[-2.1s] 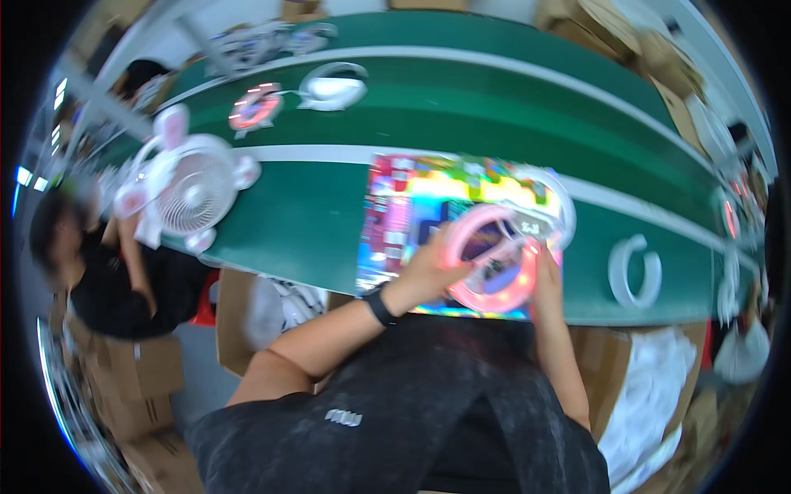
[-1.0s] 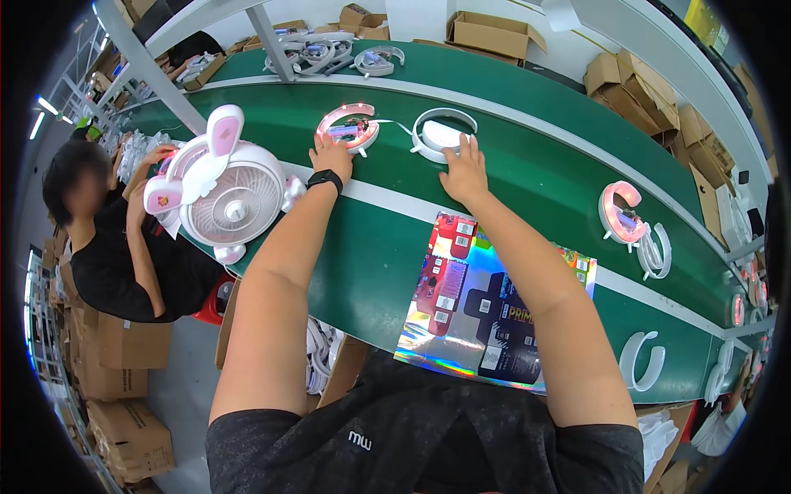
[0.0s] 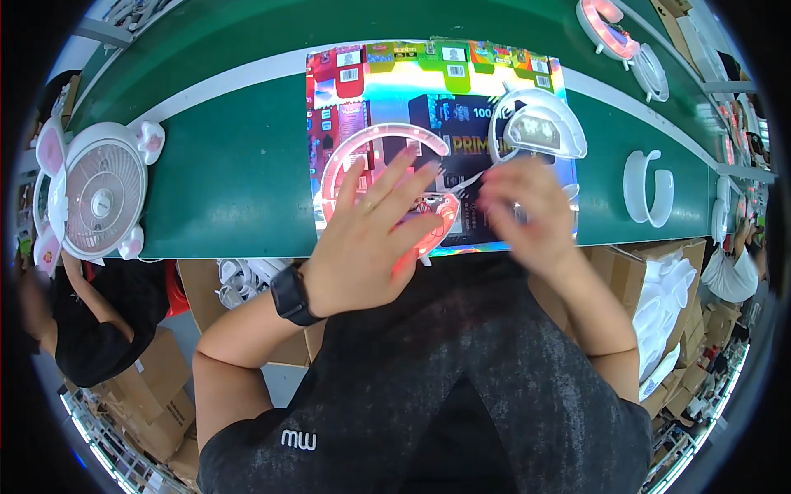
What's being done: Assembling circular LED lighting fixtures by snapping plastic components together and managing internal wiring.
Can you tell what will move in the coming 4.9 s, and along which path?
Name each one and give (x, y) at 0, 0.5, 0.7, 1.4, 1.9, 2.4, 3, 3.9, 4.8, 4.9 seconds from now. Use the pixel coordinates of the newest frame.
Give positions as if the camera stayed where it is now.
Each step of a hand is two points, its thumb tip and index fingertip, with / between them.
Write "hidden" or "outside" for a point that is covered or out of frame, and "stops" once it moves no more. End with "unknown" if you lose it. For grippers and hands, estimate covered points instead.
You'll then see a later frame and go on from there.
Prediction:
pink glowing LED ring assembly: (389, 195) (398, 192) (403, 190) (405, 203) (402, 200) (398, 201) (393, 206) (386, 208) (443, 189) (443, 189)
translucent C-shaped diffuser cover: (648, 189) (648, 189) (648, 189) (648, 189) (648, 189) (648, 189) (648, 189) (648, 189) (622, 154) (564, 142)
left hand: (409, 250)/(431, 220) (427, 221)/(432, 207) (426, 214)/(421, 204) (441, 218)/(427, 219) (427, 215)/(420, 207) (424, 219)/(432, 203) (426, 211)/(431, 198) (424, 216)/(430, 201) (464, 192)/(460, 137) (484, 237)/(485, 177)
right hand: (488, 202)/(490, 192) (447, 241)/(454, 195) (445, 235)/(453, 192) (453, 223)/(456, 211) (453, 220)/(453, 210) (453, 220)/(454, 210) (451, 228)/(454, 215) (444, 235)/(448, 218) (599, 209)/(598, 191) (559, 208)/(558, 178)

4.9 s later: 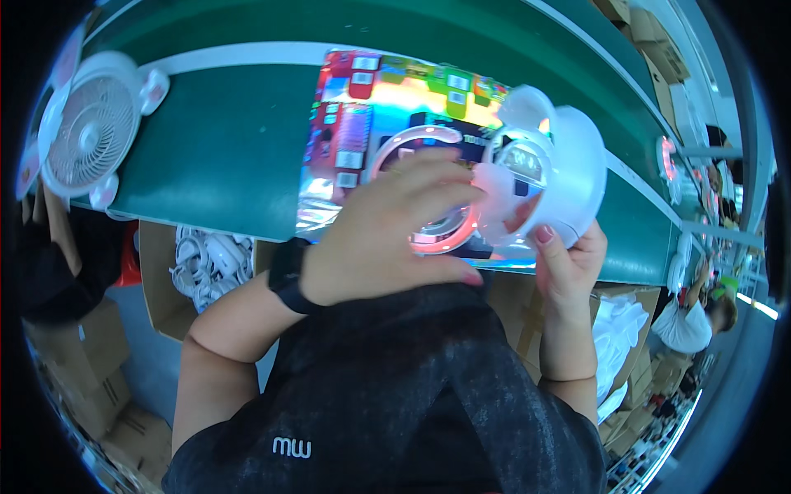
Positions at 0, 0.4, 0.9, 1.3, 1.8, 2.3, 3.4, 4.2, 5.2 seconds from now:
pink glowing LED ring assembly: (424, 189) (424, 189) (435, 197) (437, 198) (423, 207) (440, 233) (496, 254) (566, 266) (560, 127)
white ring housing with display: (519, 167) (519, 167) (519, 167) (519, 167) (519, 167) (532, 126) (589, 155) (631, 187) (612, 126)
translucent C-shaped diffuser cover: (544, 170) (458, 173) (426, 192) (432, 191) (423, 202) (440, 233) (495, 254) (565, 265) (561, 123)
left hand: (462, 242)/(472, 188) (387, 191)/(415, 168) (406, 252)/(385, 152) (411, 242)/(387, 154) (371, 230)/(339, 131) (434, 187)/(432, 160) (437, 184)/(427, 167) (430, 176)/(425, 138) (372, 147)/(368, 133)
right hand: (531, 227)/(533, 202) (527, 242)/(567, 151) (450, 263)/(427, 229) (449, 259)/(428, 231) (511, 234)/(510, 243) (474, 221)/(473, 203) (483, 221)/(493, 199) (509, 204)/(489, 190) (511, 118)/(502, 108)

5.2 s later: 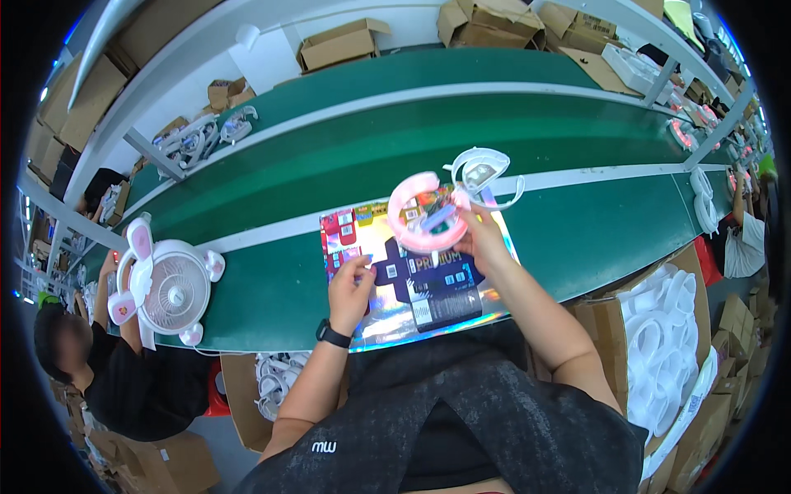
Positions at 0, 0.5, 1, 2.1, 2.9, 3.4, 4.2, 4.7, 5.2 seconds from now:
pink glowing LED ring assembly: (428, 215) (473, 151) stops
white ring housing with display: (486, 178) (521, 144) stops
translucent C-shaped diffuser cover: (428, 212) (472, 150) stops
pink glowing LED ring assembly: hidden hidden hidden (142, 230) (142, 230) (245, 160) (332, 292) (351, 301) (357, 302)
white ring housing with display: hidden hidden hidden (160, 222) (160, 222) (323, 157) (454, 206) (466, 253) (466, 253)
left hand: (373, 271)/(369, 261) (377, 271)/(376, 266) (390, 267)/(388, 261) (387, 253)/(385, 248) (232, 185)/(230, 187) (309, 160)/(307, 150) (380, 321)/(384, 304) (396, 327)/(404, 302) (396, 312)/(392, 309)
right hand: (459, 205)/(456, 200) (403, 228)/(400, 219) (419, 216)/(419, 213) (426, 213)/(424, 207) (500, 236)/(495, 235) (382, 185)/(383, 158) (467, 167)/(471, 165) (429, 286)/(422, 279) (418, 319)/(415, 303)

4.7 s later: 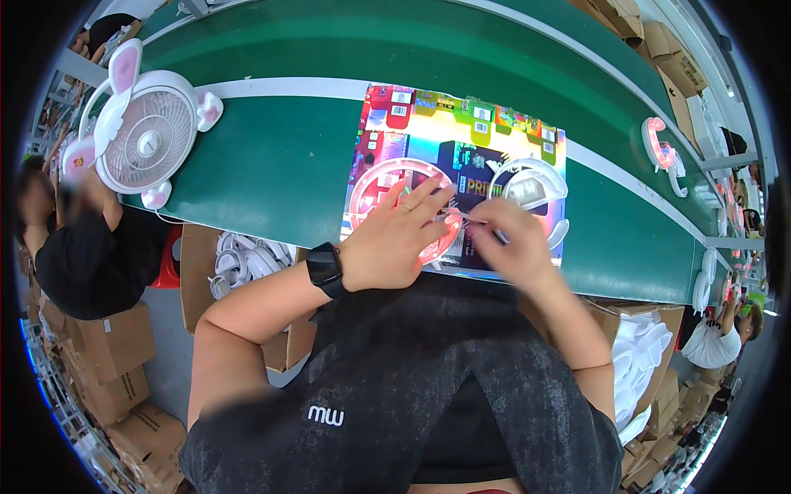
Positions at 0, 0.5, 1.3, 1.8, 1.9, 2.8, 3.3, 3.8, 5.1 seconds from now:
left hand: (422, 252)/(443, 227) (434, 237)/(431, 232) (442, 246)/(440, 232) (440, 233)/(428, 228) (439, 233)/(424, 230) (429, 234)/(452, 218) (433, 230)/(457, 222) (429, 231)/(452, 217) (415, 208)/(446, 186)
right hand: (482, 222)/(480, 211) (448, 252)/(455, 234) (452, 244)/(455, 233) (450, 245)/(453, 234) (450, 243)/(453, 234) (448, 242)/(454, 236) (452, 250)/(453, 237) (452, 241)/(456, 234) (647, 279)/(657, 270)

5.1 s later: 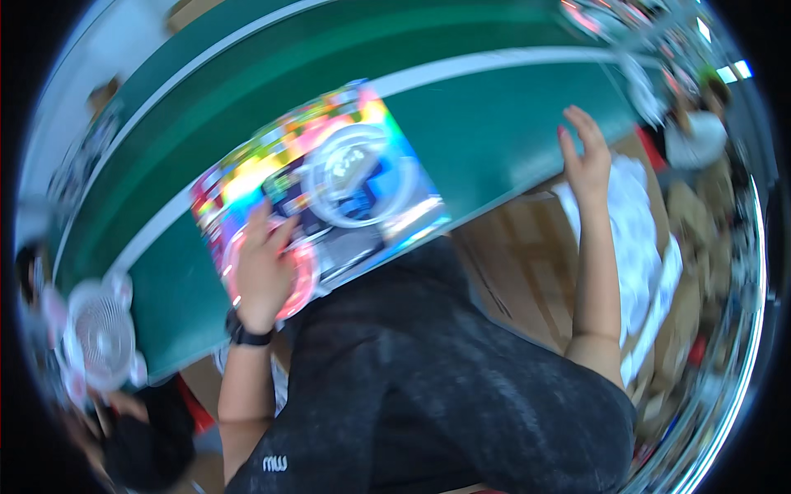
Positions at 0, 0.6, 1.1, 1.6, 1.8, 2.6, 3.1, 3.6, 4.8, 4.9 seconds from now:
pink glowing LED ring assembly: (272, 272) (296, 246) (298, 243) (298, 243) (298, 243) (298, 243) (298, 243) (298, 243) (308, 238) (310, 238)
translucent C-shaped diffuser cover: hidden hidden (649, 198) (437, 136) (426, 172) (397, 174) (376, 147) (335, 97) (311, 223) (313, 226)
translucent C-shaped diffuser cover: hidden hidden (652, 202) (444, 136) (444, 165) (561, 117) (571, 114) stops
left hand: (284, 252)/(294, 216) (298, 210)/(298, 176) (310, 210)/(306, 173) (462, 237)/(450, 169) (435, 198)/(372, 107) (317, 138)/(347, 143) (287, 162)/(324, 148) (196, 230)/(203, 212) (322, 283)/(263, 218) (327, 282)/(267, 220)
right hand: (565, 141)/(571, 124) (611, 237)/(616, 233) (645, 230)/(644, 212) (507, 128)/(478, 123) (506, 151)/(471, 154) (555, 130)/(560, 118) (405, 183)/(470, 56) (354, 70)/(369, 38) (339, 279)/(299, 271) (345, 278)/(307, 272)

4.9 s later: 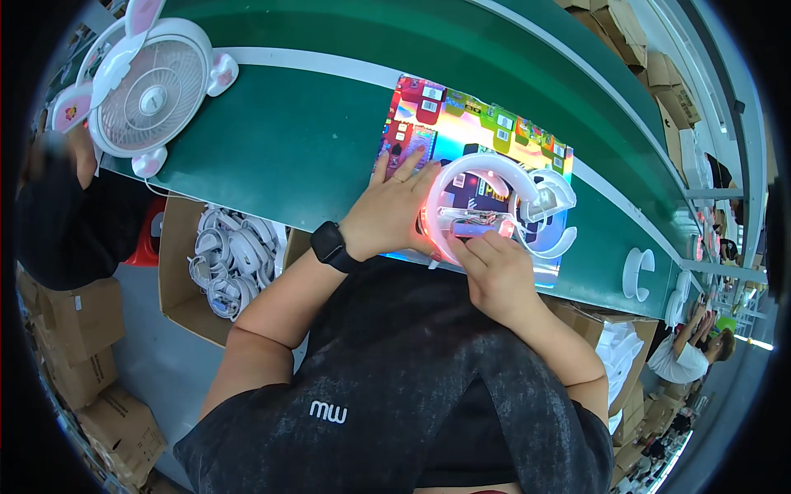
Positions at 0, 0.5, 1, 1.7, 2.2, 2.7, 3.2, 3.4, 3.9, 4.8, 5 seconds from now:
pink glowing LED ring assembly: (472, 216) (474, 216) (480, 230) (491, 259) (486, 257) (494, 255) (493, 258) (492, 250) (509, 188) (492, 208) (497, 212)
white ring housing with display: (545, 211) (545, 211) (545, 211) (567, 173) (564, 172) (568, 179) (553, 203) (551, 203) (560, 193) stops
translucent C-shaped diffuser cover: (482, 210) (478, 213) (478, 227) (491, 259) (485, 257) (493, 255) (493, 258) (493, 250) (510, 189) (493, 208) (498, 212)
left hand: (438, 256)/(436, 167) (445, 258)/(440, 169) (439, 291)/(429, 224) (491, 187)/(495, 205) (483, 221)/(487, 199) (496, 229)/(477, 196) (502, 236)/(491, 203) (507, 227)/(491, 199) (503, 210)/(472, 165) (482, 167)/(487, 152) (501, 187)/(494, 148)
right hand: (473, 268)/(455, 240) (499, 268)/(475, 254) (527, 281)/(504, 264) (529, 234)/(521, 227) (527, 244)/(521, 235) (533, 248)/(536, 234) (535, 235)/(528, 235) (539, 225)/(532, 237) (564, 181)/(539, 177) (541, 224)/(539, 189) (526, 218)/(535, 191)

